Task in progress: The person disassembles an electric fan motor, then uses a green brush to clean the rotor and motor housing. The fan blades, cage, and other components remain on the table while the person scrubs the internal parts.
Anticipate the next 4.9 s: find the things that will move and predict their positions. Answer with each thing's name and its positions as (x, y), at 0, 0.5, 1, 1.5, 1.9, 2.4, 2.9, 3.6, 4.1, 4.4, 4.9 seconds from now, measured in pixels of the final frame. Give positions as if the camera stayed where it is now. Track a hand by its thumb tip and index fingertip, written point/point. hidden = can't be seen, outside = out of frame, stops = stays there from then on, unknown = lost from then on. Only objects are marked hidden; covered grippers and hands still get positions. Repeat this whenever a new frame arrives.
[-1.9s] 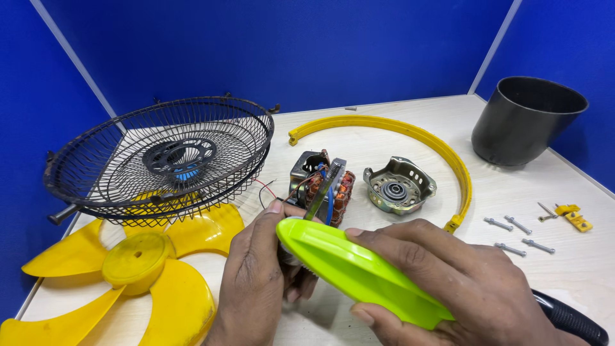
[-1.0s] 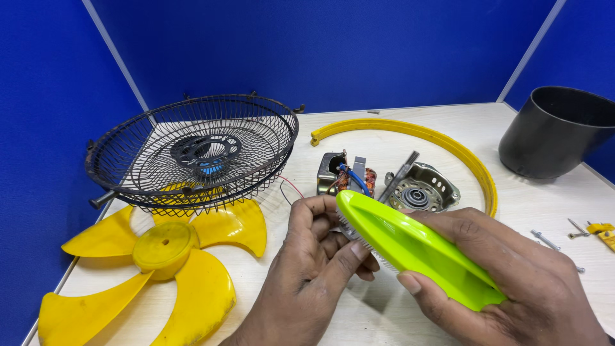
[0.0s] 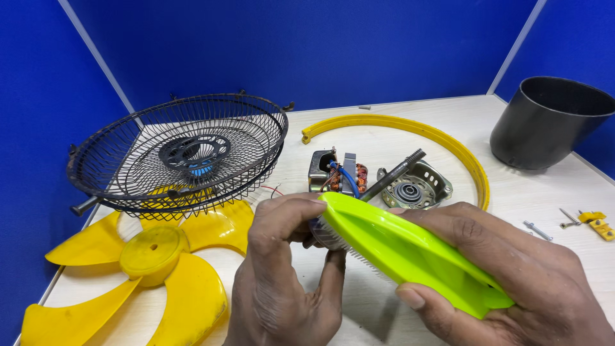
green scrub brush: (408, 252) (412, 257) (383, 263) (395, 263) (392, 264) (405, 253) (419, 227) (416, 220) (381, 254) (382, 263) (383, 257)
metal rotor with shaft: (329, 231) (318, 198) (299, 228) (299, 226) (306, 226) (305, 225) (306, 201) (316, 203) (306, 197) (307, 202) (306, 196)
left hand: (339, 251)/(305, 201) (293, 201)/(287, 162) (275, 205)/(318, 207) (269, 208)/(302, 210) (271, 197)/(325, 218) (266, 189)/(323, 212) (272, 190)/(308, 186) (291, 194)/(327, 180) (281, 184)/(306, 166) (269, 183)/(317, 182) (259, 178)/(331, 181)
right hand: (407, 291)/(412, 218) (414, 295)/(415, 228) (388, 306)/(391, 223) (407, 306)/(398, 227) (392, 299)/(388, 215) (410, 289)/(413, 221) (436, 266)/(437, 201) (413, 254)/(418, 181) (392, 298)/(392, 225) (394, 306)/(393, 237) (391, 311)/(405, 223)

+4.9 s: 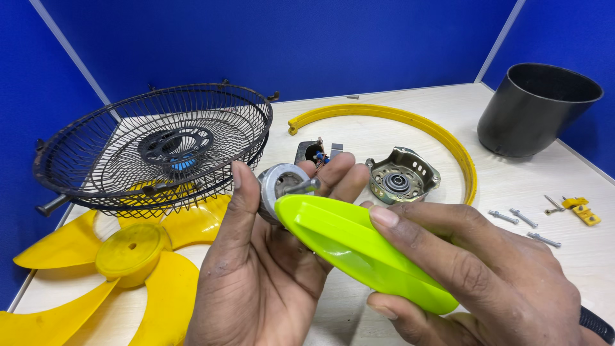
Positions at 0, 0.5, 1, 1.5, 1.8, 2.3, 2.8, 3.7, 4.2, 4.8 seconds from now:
green scrub brush: (363, 250) (376, 250) (381, 255) (401, 243) (387, 241) (375, 264) (393, 216) (427, 211) (379, 231) (415, 232)
metal rotor with shaft: (282, 188) (275, 197) (283, 206) (281, 206) (286, 220) (303, 228) (265, 197) (278, 189) (280, 200) (290, 194)
left hand: (230, 171)/(307, 171) (212, 169)/(308, 180) (229, 182)/(313, 204) (225, 179)/(311, 195) (248, 177)/(299, 181) (301, 187)/(309, 253) (206, 152)/(289, 182) (276, 189)/(279, 159) (267, 181)/(278, 183) (298, 217)/(290, 164)
right hand: (373, 306)/(384, 214) (390, 295)/(381, 225) (396, 291)/(372, 231) (411, 282)/(410, 203) (397, 272)/(400, 203) (413, 308)/(381, 240) (421, 255)/(421, 176) (449, 222)/(440, 152) (404, 266)/(399, 196) (440, 252)/(432, 178)

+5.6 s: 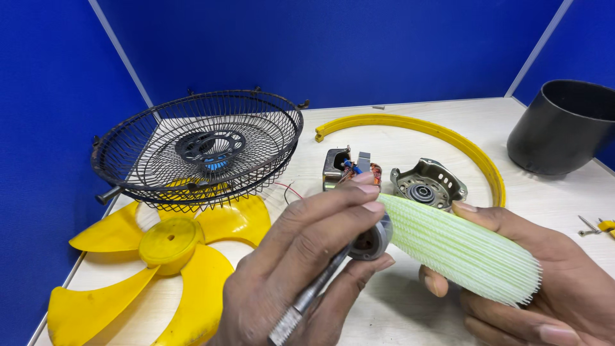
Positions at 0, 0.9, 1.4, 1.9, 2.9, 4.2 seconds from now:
green scrub brush: (456, 250) (428, 229) (430, 223) (432, 244) (422, 239) (451, 256)
metal rotor with shaft: (365, 240) (321, 196) (368, 242) (305, 187) (332, 215) (422, 312)
left hand: (389, 262)/(377, 208) (340, 208)/(308, 181) (379, 263)/(371, 225) (314, 199)/(287, 175) (363, 228)/(321, 195) (413, 318)/(438, 281)
right hand: (466, 213)/(446, 292) (414, 262)/(429, 181) (431, 250)/(435, 180) (421, 270)/(434, 187) (420, 274)/(426, 197) (467, 265)/(444, 226)

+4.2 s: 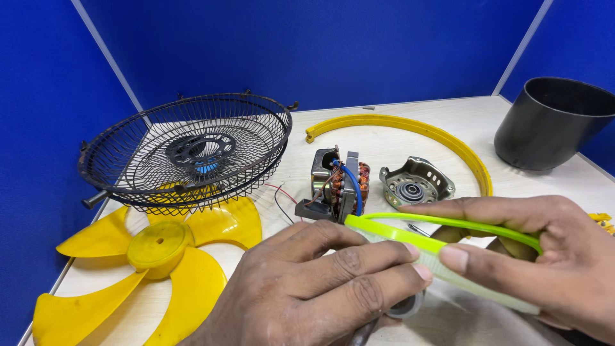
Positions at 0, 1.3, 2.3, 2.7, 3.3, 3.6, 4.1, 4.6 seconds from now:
green scrub brush: (437, 252) (407, 260) (399, 206) (410, 230) (431, 247) (430, 230) (378, 228) (416, 190)
metal rotor with shaft: (402, 306) (333, 218) (356, 229) (361, 248) (398, 298) (355, 230) (303, 196) (305, 193)
left hand: (394, 312)/(416, 275) (362, 245)/(317, 195) (379, 248)/(345, 211) (369, 278)/(361, 223) (405, 321)/(413, 267) (376, 259)/(352, 202) (289, 188)/(303, 183) (277, 179)/(313, 184)
right hand: (452, 261)/(430, 223) (444, 229)/(392, 222) (405, 259)/(421, 172) (421, 272)/(418, 190) (449, 266)/(425, 218) (450, 262)/(440, 220) (396, 284)/(380, 206) (432, 256)/(449, 166)

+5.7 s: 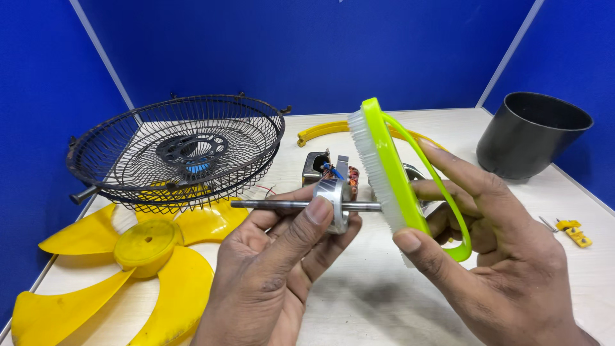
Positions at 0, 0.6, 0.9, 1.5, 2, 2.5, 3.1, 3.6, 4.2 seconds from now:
green scrub brush: (399, 181) (403, 215) (401, 218) (396, 211) (361, 245) (368, 251) (353, 258) (339, 242) (341, 235)
metal rotor with shaft: (330, 206) (334, 221) (335, 223) (332, 220) (284, 246) (285, 246) (287, 254) (280, 229) (289, 234)
left hand: (317, 210)/(320, 192) (339, 233)/(318, 189) (333, 248)/(316, 190) (311, 225)/(302, 177) (261, 199)/(291, 186) (276, 211)/(288, 184) (262, 192)/(291, 191) (225, 171)/(270, 184) (239, 176)/(280, 182)
right hand: (403, 241)/(432, 151) (421, 248)/(415, 178) (420, 259)/(408, 189) (414, 252)/(410, 189) (370, 290)/(368, 234) (373, 292)/(362, 203) (374, 302)/(361, 223) (352, 299)/(361, 201) (345, 282)/(356, 195)

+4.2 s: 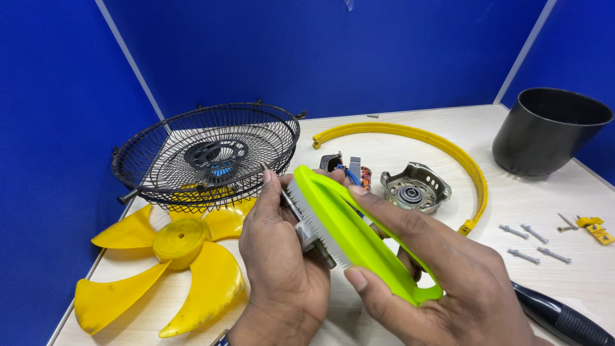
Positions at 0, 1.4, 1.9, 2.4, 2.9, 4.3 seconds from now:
green scrub brush: (356, 234) (356, 230) (366, 234) (362, 234) (400, 228) (377, 227)
metal rotor with shaft: (307, 233) (306, 232) (311, 233) (311, 230) (353, 255) (343, 232)
left hand: (262, 179)/(299, 184) (269, 172)/(309, 177) (268, 169)/(310, 174) (263, 162)/(312, 163) (322, 175)/(373, 176) (318, 187)/(347, 184)
right hand: (360, 277)/(370, 196) (376, 276)/(377, 202) (381, 274)/(377, 207) (378, 275)/(375, 204) (368, 289)/(393, 190) (370, 262)/(394, 193)

